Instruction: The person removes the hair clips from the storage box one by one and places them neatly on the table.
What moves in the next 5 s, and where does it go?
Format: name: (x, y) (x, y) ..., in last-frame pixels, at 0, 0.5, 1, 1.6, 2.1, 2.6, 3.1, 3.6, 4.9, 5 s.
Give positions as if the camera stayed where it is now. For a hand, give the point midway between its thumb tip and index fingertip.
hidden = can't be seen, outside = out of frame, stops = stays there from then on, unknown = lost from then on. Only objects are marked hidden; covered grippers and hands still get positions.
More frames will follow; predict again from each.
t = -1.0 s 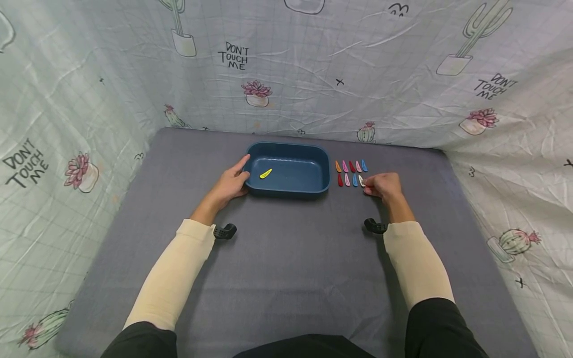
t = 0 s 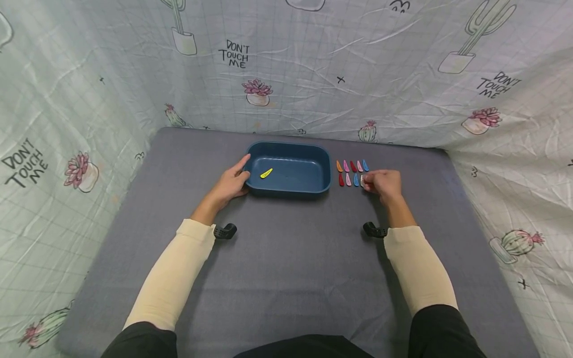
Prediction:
yellow hair clip: (266, 173) (266, 173) (266, 173) (266, 173) (266, 173) (265, 175) (262, 176) (264, 177) (302, 160) (306, 160)
right hand: (363, 176) (345, 169) (330, 170) (304, 169) (280, 174) (266, 174) (263, 176) (267, 176) (306, 162) (311, 162)

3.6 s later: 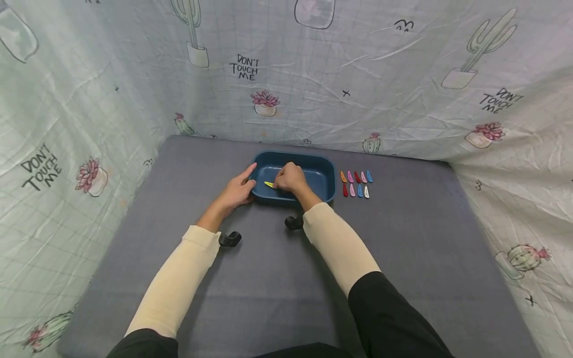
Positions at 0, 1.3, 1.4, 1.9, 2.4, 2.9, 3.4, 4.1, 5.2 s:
yellow hair clip: (269, 185) (308, 169) (311, 169) (328, 170) (341, 173) (351, 176) (359, 180) (366, 183) (373, 188)
right hand: (273, 184) (312, 171) (316, 171) (333, 173) (345, 175) (354, 179) (362, 184) (369, 187) (374, 191)

